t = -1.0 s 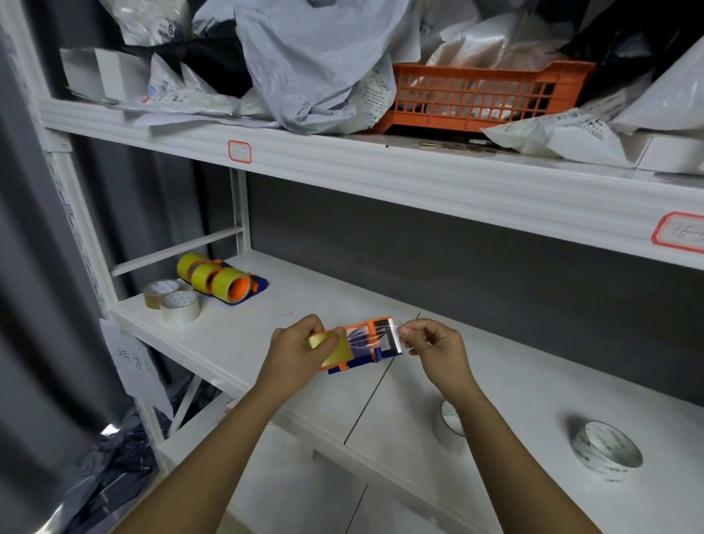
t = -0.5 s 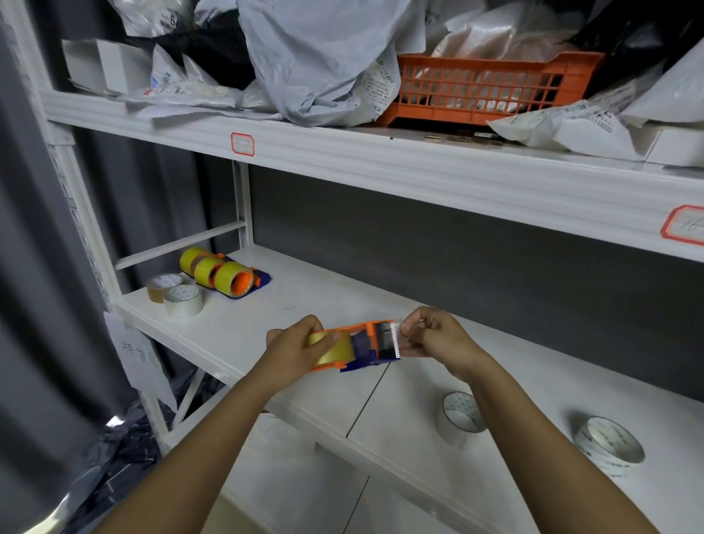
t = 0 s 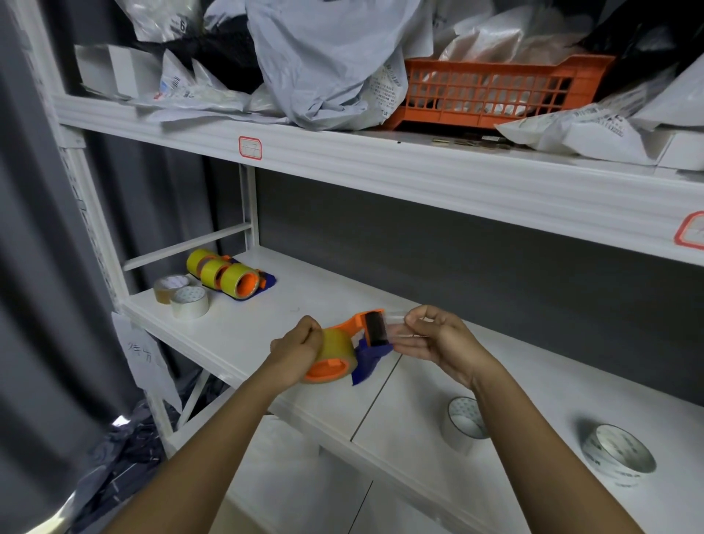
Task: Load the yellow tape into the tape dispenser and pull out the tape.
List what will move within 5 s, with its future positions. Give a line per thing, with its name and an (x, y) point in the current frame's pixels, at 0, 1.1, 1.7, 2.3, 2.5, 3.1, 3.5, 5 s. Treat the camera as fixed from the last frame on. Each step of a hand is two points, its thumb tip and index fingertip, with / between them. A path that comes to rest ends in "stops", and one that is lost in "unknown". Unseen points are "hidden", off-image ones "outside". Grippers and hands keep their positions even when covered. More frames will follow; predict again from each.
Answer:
orange and blue tape dispenser with yellow tape: (345, 349) (335, 334) (336, 333) (335, 342) (321, 334) (261, 360) (219, 360) (265, 292)
left hand: (323, 324)/(322, 337) (313, 305)/(307, 322) (314, 304)/(311, 321) (317, 312)/(315, 332) (297, 310)/(306, 326) (224, 332)/(244, 351) (182, 342)/(201, 350) (210, 279)/(218, 280)
right hand: (403, 320)/(402, 321) (387, 319)/(376, 317) (385, 306)/(373, 303) (362, 313)/(361, 313) (357, 357)/(358, 356) (291, 327)/(280, 330) (171, 384)/(210, 337) (253, 284)/(275, 285)

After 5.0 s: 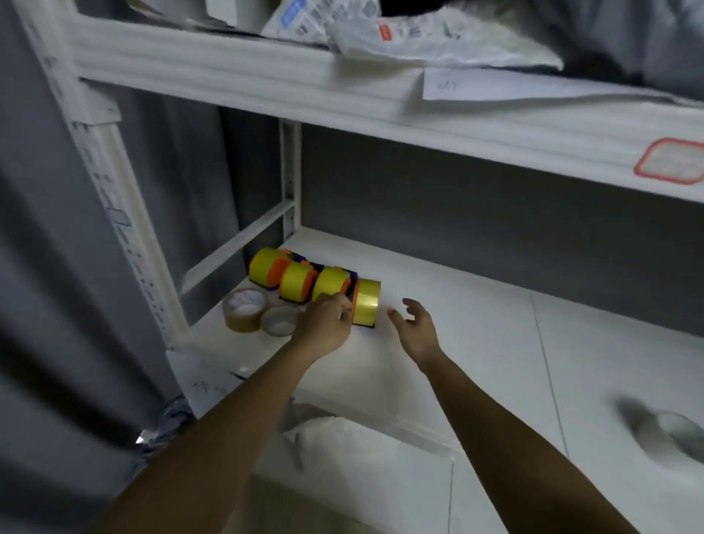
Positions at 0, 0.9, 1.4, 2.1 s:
clear tape roll with white core: (673, 440) (679, 443) (633, 415) (322, 339)
thin clear tape roll with green print: outside outside outside (375, 350)
left hand: (345, 310)/(349, 308) outside/(696, 454) (641, 468)/(658, 446) (324, 363)/(325, 341)
right hand: (389, 306)/(404, 299) outside outside (380, 378)/(367, 367)

